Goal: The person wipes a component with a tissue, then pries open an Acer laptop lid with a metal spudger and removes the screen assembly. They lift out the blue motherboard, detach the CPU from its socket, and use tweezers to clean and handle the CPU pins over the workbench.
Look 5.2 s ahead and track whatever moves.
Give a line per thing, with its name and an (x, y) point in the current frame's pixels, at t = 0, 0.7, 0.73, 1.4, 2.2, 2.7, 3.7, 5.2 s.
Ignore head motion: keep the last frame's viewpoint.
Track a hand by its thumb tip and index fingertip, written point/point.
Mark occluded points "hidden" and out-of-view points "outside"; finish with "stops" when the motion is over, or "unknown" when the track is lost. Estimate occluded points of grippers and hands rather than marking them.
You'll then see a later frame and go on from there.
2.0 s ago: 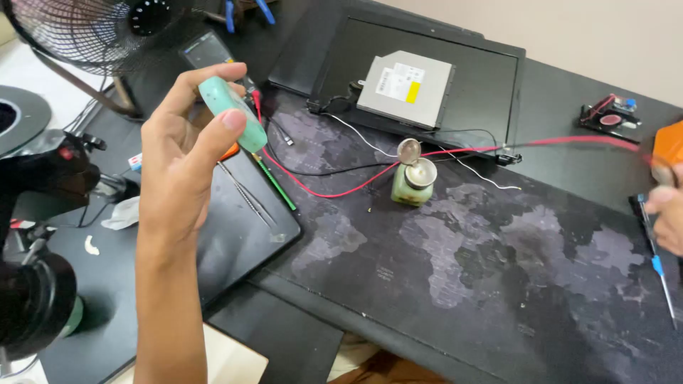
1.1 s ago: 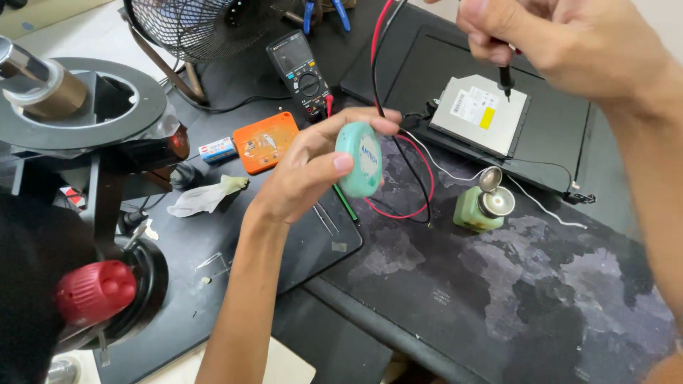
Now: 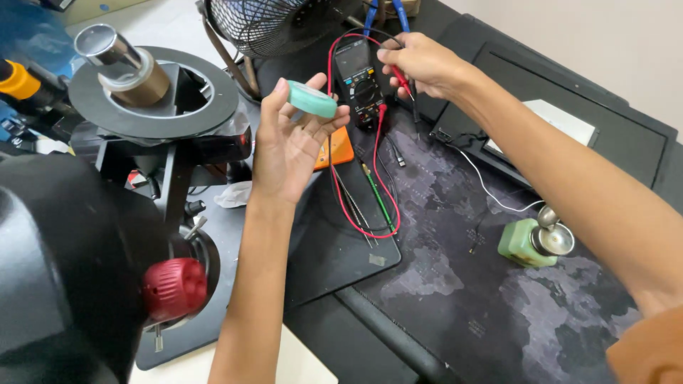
round mint-green flux jar lid: (312, 100) (323, 102) (323, 103) (299, 95) (288, 106) (318, 110) (313, 185) (313, 185)
red and black multimeter probes: (402, 81) (390, 100) (390, 100) (386, 97) (382, 98) stops
black digital multimeter: (359, 81) (354, 70) (354, 70) (348, 72) stops
left hand: (276, 84)/(321, 78) (289, 81)/(342, 84) (289, 81)/(342, 83) (266, 80)/(304, 76) (280, 93)/(273, 86) (315, 100)/(297, 72) (324, 116)/(307, 106) (335, 170)/(331, 156)
right hand: (377, 53)/(377, 55) (337, 81)/(356, 81) (338, 80)/(357, 81) (341, 40)/(353, 57) (363, 59)/(376, 37) (323, 144)/(306, 86) (342, 227)/(337, 188) (375, 226)/(352, 204)

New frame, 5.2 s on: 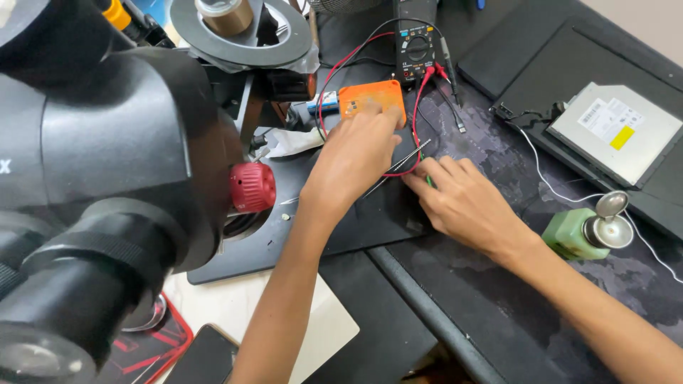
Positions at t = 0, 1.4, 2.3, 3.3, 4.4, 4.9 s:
metal tweezers: (397, 169) (354, 238) (400, 194) (557, 286) outside outside
crumpled stained white tissue: (292, 141) (294, 154) (376, 193) (461, 246) (506, 284) (554, 326)
left hand: (396, 138)/(394, 124) (294, 168)/(286, 166) (364, 197)/(374, 184) (441, 240)/(442, 237) (485, 273)/(490, 267) (539, 328)/(540, 315)
right hand: (427, 200)/(407, 175) (380, 239)/(375, 224) (413, 214)/(404, 207) (552, 310)/(543, 291) (678, 318)/(661, 267) (675, 314)/(658, 262)

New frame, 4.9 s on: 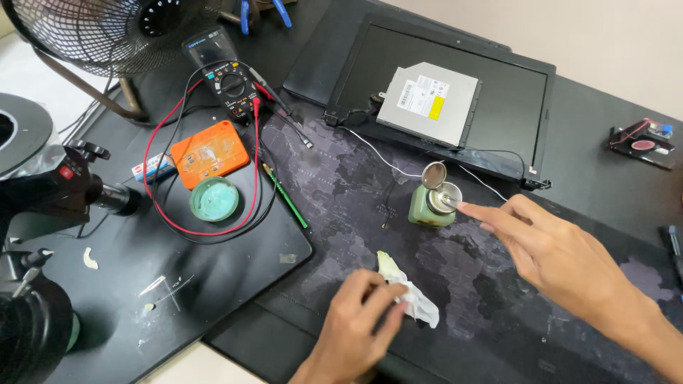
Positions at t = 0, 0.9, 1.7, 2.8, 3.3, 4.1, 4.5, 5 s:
metal tweezers: (459, 205) (409, 267) hidden (418, 312) (413, 330) (328, 201) (310, 188) (308, 196)
crumpled stained white tissue: (408, 292) (372, 273) (369, 279) (350, 290) (354, 302) (171, 231) (109, 244) (109, 246)
left hand: (400, 299)/(397, 286) (372, 283)/(360, 253) (365, 288)/(359, 288) (347, 296)/(347, 289) (352, 299)/(348, 299) (193, 219)/(178, 206) (119, 240)/(119, 225) (94, 250)/(81, 242)
right hand: (488, 237)/(461, 200) (422, 286)/(413, 274) (399, 305)/(394, 291) (409, 318)/(395, 310) (393, 321)/(373, 316) (307, 197)/(308, 182) (281, 173)/(274, 160) (263, 169)/(262, 162)

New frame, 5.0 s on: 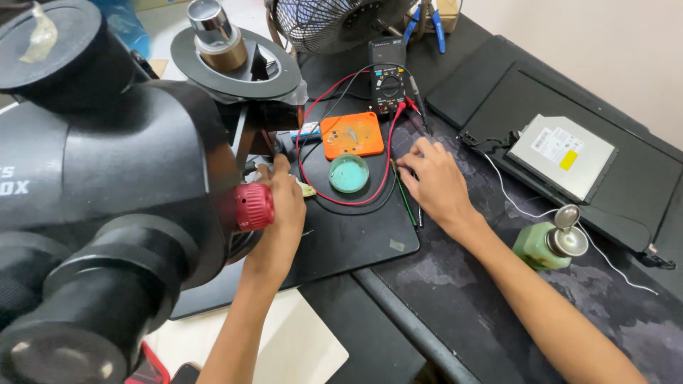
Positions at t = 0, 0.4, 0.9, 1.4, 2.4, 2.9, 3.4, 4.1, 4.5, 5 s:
crumpled stained white tissue: (302, 189) (293, 192) (282, 197) stops
green pump bottle with metal cap: (549, 245) (549, 245) (549, 245) (549, 245) (549, 245) (549, 245) (549, 245) (549, 245) (571, 302) outside
left hand: (267, 189)/(262, 179) (352, 197)/(337, 162) (554, 351)/(576, 336) outside outside outside outside outside outside outside
right hand: (402, 171)/(402, 165) (443, 190)/(456, 183) outside outside outside outside (621, 319)/(652, 294) (658, 348)/outside (592, 319)/(625, 257) outside

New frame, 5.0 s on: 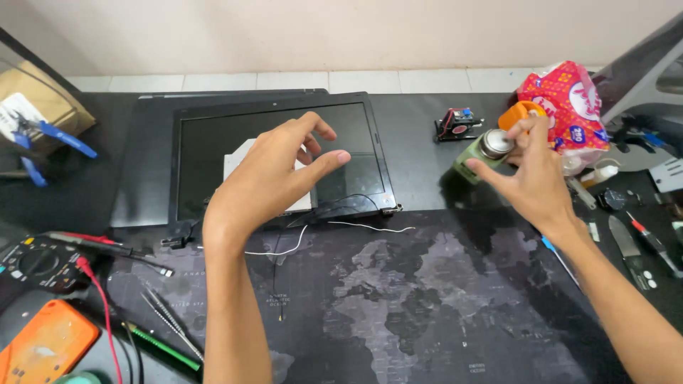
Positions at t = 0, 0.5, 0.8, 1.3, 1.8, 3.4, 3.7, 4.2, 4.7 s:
green pump bottle with metal cap: (483, 156) (471, 146) stops
silver DVD drive with yellow label: (267, 176) (267, 176) (247, 172) (246, 178) (344, 107) (293, 64) (245, 135) (235, 146) (235, 146)
black Acer laptop lid with screen: (283, 165) (283, 165) (283, 165) (270, 157) (278, 160) (213, 356) (316, 380) (358, 366) (400, 203)
left hand: (350, 157)/(331, 141) (289, 157)/(237, 137) (249, 144)/(206, 132) (194, 148)/(154, 147) (196, 145)/(162, 147) outside outside outside (211, 262)/(211, 249)
right hand: (470, 164)/(515, 134) (396, 167)/(418, 119) (290, 222)/(260, 144) (294, 221)/(259, 149) (365, 137)/(376, 103) (301, 113)/(315, 80) (255, 184)/(263, 127) (295, 192)/(265, 147) (506, 230)/(527, 174)

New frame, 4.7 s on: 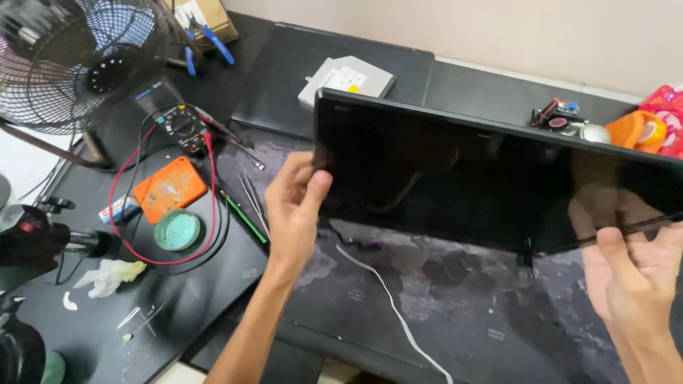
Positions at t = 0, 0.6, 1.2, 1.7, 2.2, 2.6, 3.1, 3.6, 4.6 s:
black Acer laptop lid with screen: (491, 176) (418, 227) (457, 253) (477, 240) (482, 227) (473, 231) (484, 230) (481, 230) (485, 202)
double-ended metal spudger: (652, 243) (652, 243) (670, 276) outside outside outside outside outside outside
left hand: (322, 170)/(323, 162) (455, 247)/(461, 256) (533, 332)/(570, 330) (563, 309)/(610, 307) (608, 300)/(655, 296) (598, 313)/(651, 309) (620, 313)/(677, 304) (624, 308)/outside (585, 260)/(611, 251)
right hand: (594, 232)/(638, 183) (569, 259)/(586, 253) outside outside outside outside outside outside outside

